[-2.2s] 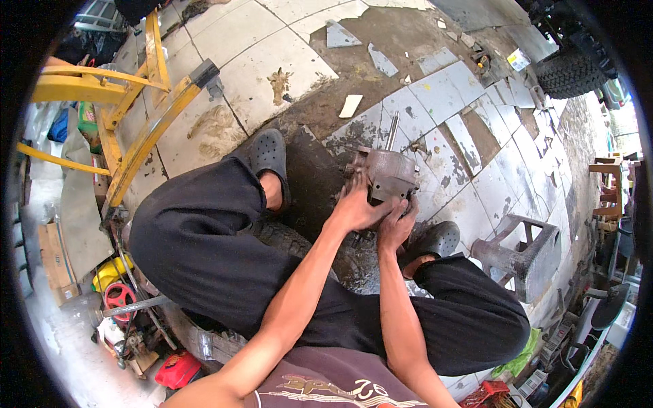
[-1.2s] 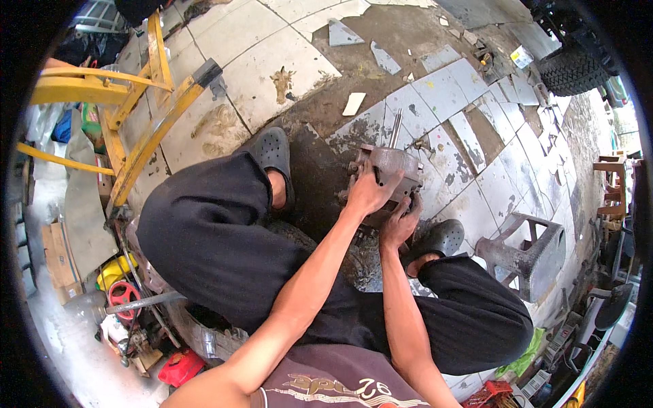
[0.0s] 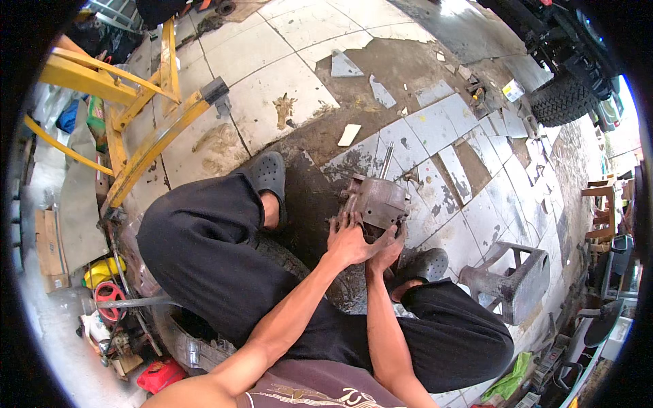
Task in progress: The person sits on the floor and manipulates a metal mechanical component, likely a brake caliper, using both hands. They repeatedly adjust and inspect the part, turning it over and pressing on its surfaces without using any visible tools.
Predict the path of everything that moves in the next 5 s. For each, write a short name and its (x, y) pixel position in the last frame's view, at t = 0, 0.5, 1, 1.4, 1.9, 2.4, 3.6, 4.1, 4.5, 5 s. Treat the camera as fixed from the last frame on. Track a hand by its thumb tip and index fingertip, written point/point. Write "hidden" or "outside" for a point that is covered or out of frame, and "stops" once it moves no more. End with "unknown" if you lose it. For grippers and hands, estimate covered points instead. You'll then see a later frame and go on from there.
left hand: (391, 236)/(350, 207) (384, 244)/(350, 206) (385, 241)/(348, 207) (384, 237)/(348, 205) (389, 236)/(346, 201) (389, 223)/(356, 194) (391, 203)/(355, 181) (388, 207)/(351, 189) (383, 203)/(346, 191) (371, 198)/(341, 201)

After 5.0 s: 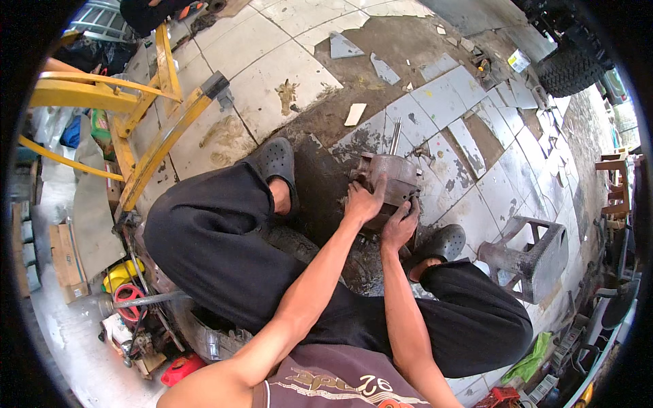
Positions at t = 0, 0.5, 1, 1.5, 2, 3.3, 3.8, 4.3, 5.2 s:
left hand: (386, 177)/(356, 182) (386, 178)/(355, 189) (391, 176)/(357, 185) (394, 190)/(359, 191) (358, 165)/(352, 169) (380, 175)/(344, 171) (378, 171)/(344, 171) (379, 173)/(343, 171) (382, 176)/(347, 176)

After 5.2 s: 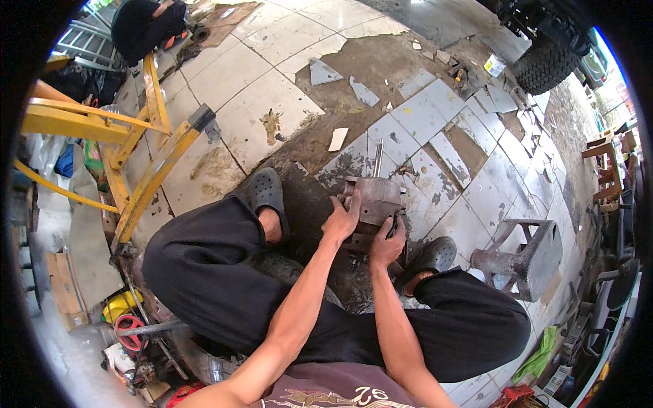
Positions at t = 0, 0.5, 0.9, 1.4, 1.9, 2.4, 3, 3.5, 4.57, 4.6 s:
left hand: (360, 197)/(328, 199) (357, 194)/(328, 191) (366, 199)/(328, 195) (360, 195)/(324, 197) (356, 186)/(323, 195) (353, 185)/(319, 193) (356, 186)/(319, 192) (352, 185)/(317, 191) (352, 187)/(328, 187) (355, 188)/(331, 188)

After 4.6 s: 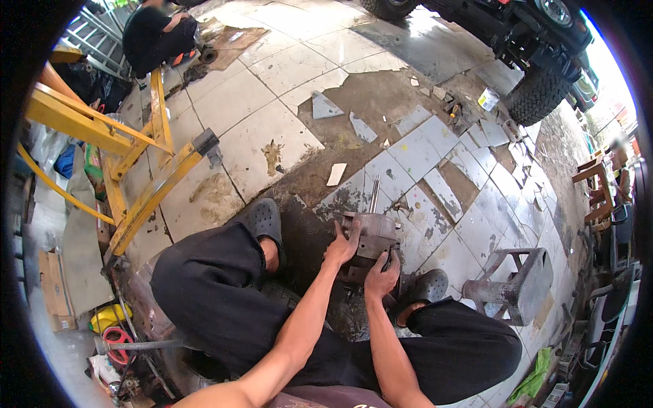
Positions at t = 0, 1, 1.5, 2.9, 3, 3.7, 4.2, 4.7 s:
left hand: (353, 223)/(329, 222) (350, 225)/(321, 222) (344, 228)/(323, 223) (353, 223)/(320, 222) stops

